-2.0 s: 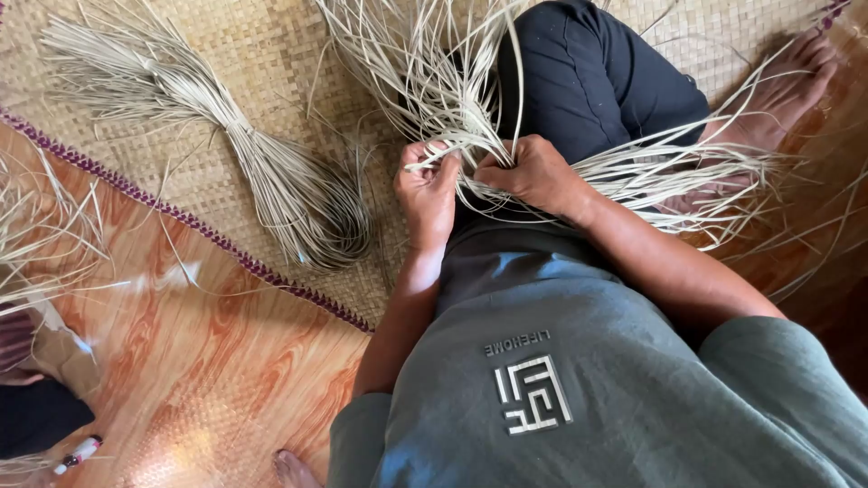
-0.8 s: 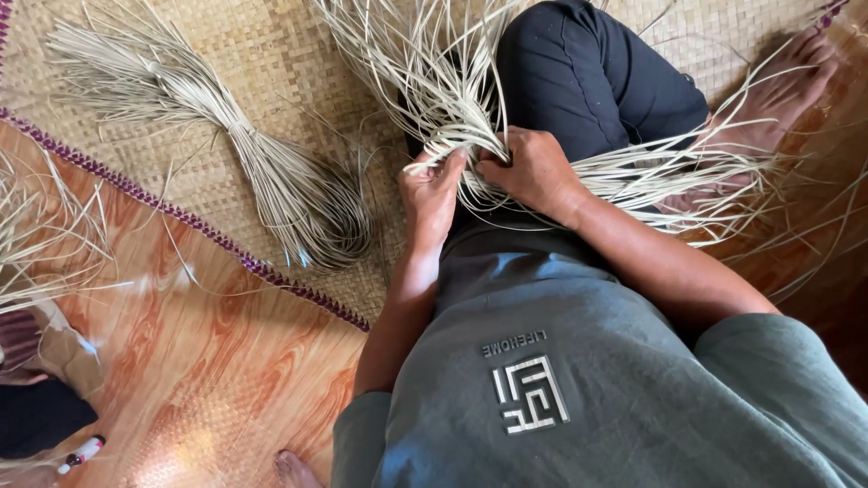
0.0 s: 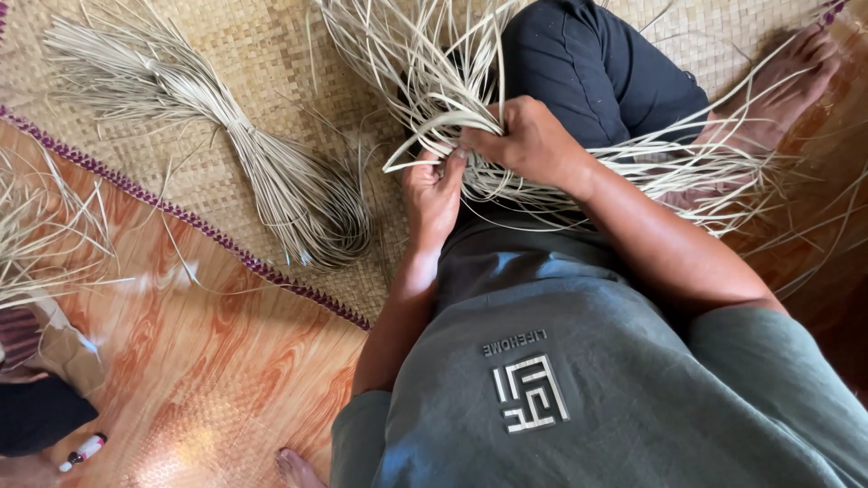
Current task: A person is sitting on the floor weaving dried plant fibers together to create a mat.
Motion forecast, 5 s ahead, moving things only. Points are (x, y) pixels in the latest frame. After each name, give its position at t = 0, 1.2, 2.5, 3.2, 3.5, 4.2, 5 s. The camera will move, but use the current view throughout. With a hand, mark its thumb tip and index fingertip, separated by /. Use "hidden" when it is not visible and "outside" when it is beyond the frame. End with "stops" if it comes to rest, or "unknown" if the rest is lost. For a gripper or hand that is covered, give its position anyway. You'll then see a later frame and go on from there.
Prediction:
left hand: (463, 157)/(467, 146) (463, 157)/(447, 130) (466, 151)/(461, 134) (478, 140)/(479, 136) (476, 145)/(477, 150) (481, 145)/(476, 145) (483, 144)/(484, 155)
right hand: (472, 144)/(489, 157) (467, 140)/(463, 134) (465, 120)/(461, 117) (483, 177)/(477, 158) (488, 164)/(505, 157) (506, 151)/(500, 150) (494, 159)/(507, 152)

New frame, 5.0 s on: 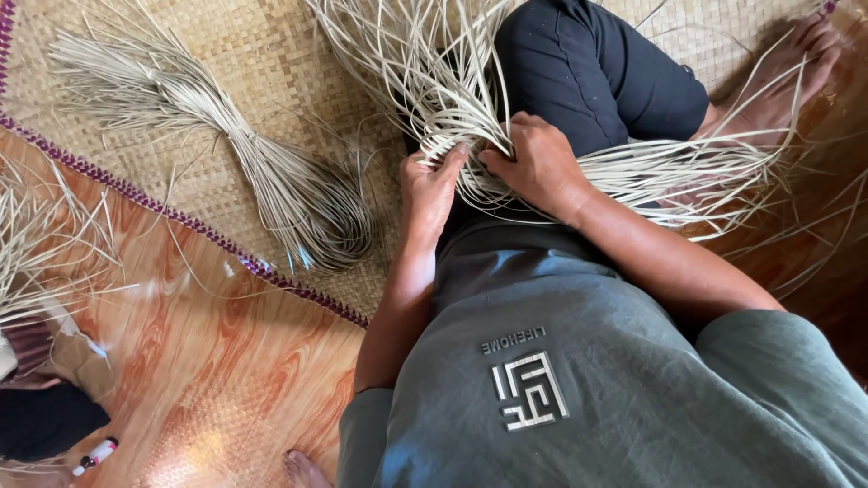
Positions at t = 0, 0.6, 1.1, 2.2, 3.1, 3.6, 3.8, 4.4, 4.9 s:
partly woven fiber piece with loose strands: (464, 129) (461, 129) (459, 128) (449, 118) (462, 127) (466, 128) (465, 130) (455, 120) (452, 121)
left hand: (472, 145)/(474, 156) (468, 154)/(469, 153) (464, 150)/(468, 138) (463, 152)/(459, 143) (461, 158)/(460, 162) (466, 148)/(474, 153) (470, 141)/(480, 146) (465, 147)/(467, 140) (463, 152)/(454, 134)
right hand: (486, 159)/(499, 152) (496, 154)/(498, 157) (482, 163)/(497, 165) (441, 133)/(448, 135) (490, 186)/(488, 169) (485, 164)/(490, 155) (482, 176)/(493, 174) (449, 157)/(445, 156) (457, 125)/(449, 103)

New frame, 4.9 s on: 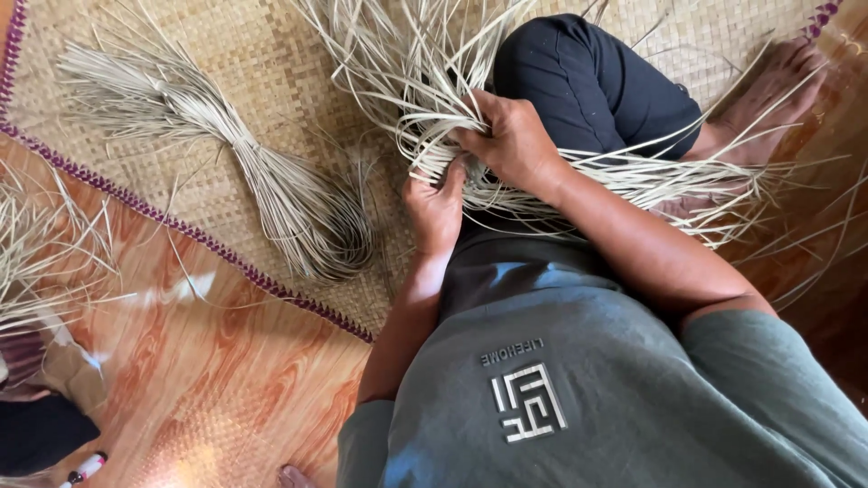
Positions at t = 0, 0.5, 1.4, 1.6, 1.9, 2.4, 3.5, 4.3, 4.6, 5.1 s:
partly woven fiber piece with loose strands: (454, 133) (454, 131) (471, 141) (471, 139) (469, 141) (460, 137) (443, 153) (443, 148) (452, 147) (453, 143)
left hand: (464, 162)/(456, 146) (464, 160)/(460, 152) (474, 165)/(477, 165) (474, 161)/(476, 160) (474, 161)/(478, 161) (483, 171)/(480, 154) (205, 62)/(195, 51) (459, 173)/(440, 159) (476, 175)/(454, 156) (473, 171)/(462, 160)
right hand: (458, 136)/(451, 116) (456, 149)/(463, 154) (499, 177)/(505, 174) (489, 174)/(509, 171) (486, 174)/(510, 191) (471, 153)/(494, 163) (485, 203)/(486, 196) (480, 234)/(491, 210) (640, 98)/(637, 89) (460, 154)/(437, 161)

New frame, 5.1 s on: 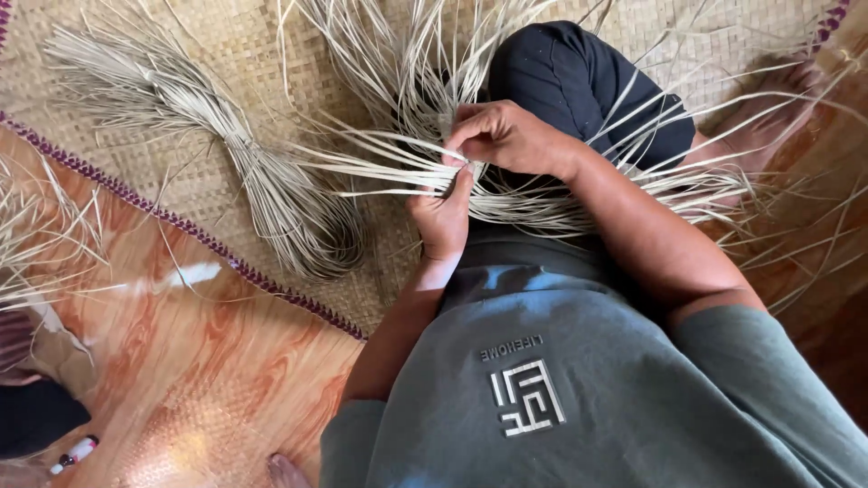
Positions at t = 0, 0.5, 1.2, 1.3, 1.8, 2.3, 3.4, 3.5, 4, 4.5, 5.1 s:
partly woven fiber piece with loose strands: (453, 141) (466, 144) (487, 142) (486, 142) (490, 147) (456, 132) (443, 146) (441, 151) (435, 158) (440, 155) (436, 150)
left hand: (472, 170)/(461, 159) (472, 160)/(472, 149) (487, 165)/(479, 167) (484, 165)/(475, 164) (481, 167)/(466, 155) (406, 168)/(433, 151) (432, 179)/(433, 161) (428, 201)/(413, 186) (410, 183)/(413, 186) (417, 191)/(427, 202) (430, 191)/(428, 187)
right hand: (460, 152)/(437, 159) (481, 148)/(464, 147) (403, 272)/(422, 261) (399, 273)/(411, 267) (403, 283)/(405, 280) (448, 194)/(453, 197) (448, 151)/(455, 146) (465, 134)/(458, 144) (454, 147)/(454, 142) (439, 126)/(440, 128) (413, 172)/(401, 173)

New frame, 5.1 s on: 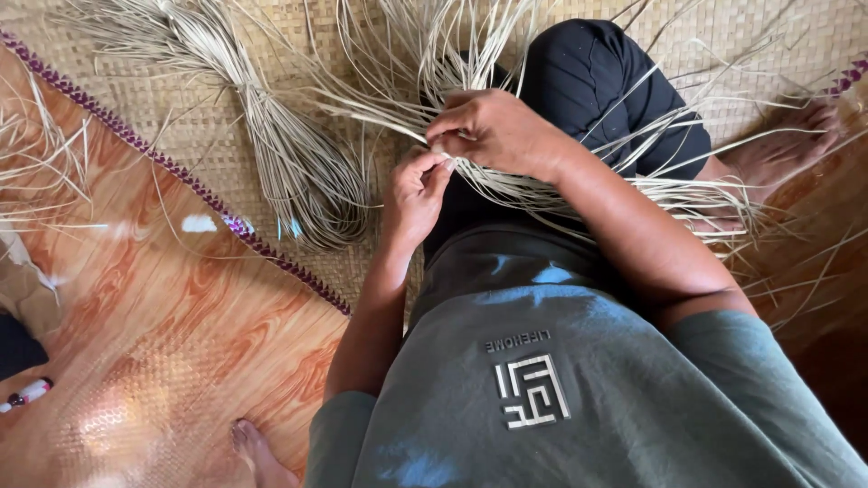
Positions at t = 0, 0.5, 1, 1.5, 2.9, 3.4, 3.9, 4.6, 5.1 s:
partly woven fiber piece with loose strands: (468, 125) (480, 120) (485, 115) (483, 119) (478, 116) (469, 117) (480, 115) stops
left hand: (452, 167)/(450, 162) (452, 169)/(457, 171) (465, 167)/(468, 168) (469, 162)/(470, 164) (462, 160)/(464, 159) (449, 158)/(441, 146) (445, 158)/(442, 155) (457, 159)/(459, 158) (463, 157)/(463, 157)
right hand: (442, 143)/(428, 141) (478, 188)/(471, 191) (488, 169)/(482, 159) (479, 172)/(473, 162) (462, 147)/(465, 156) (439, 133)/(439, 141) (469, 189)/(476, 189) (483, 171)/(473, 165) (480, 172)/(474, 174)

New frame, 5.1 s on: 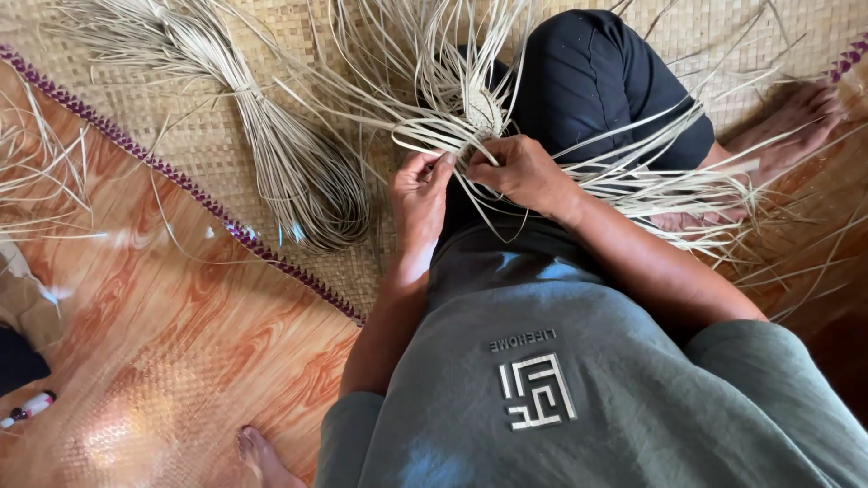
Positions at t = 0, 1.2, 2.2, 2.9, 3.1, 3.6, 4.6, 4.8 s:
left hand: (456, 157)/(457, 157) (456, 159)/(449, 142) (461, 161)/(458, 155) (457, 161)/(460, 157) (461, 151)/(466, 145) (461, 153)/(452, 132) (460, 158)/(465, 153) (461, 157)/(463, 156)
right hand: (474, 172)/(468, 174) (440, 125)/(458, 138) (471, 174)/(473, 170) (479, 183)/(487, 186) (457, 157)/(481, 158) (460, 141)/(479, 153) (477, 170)/(479, 160) (484, 175)/(498, 185)

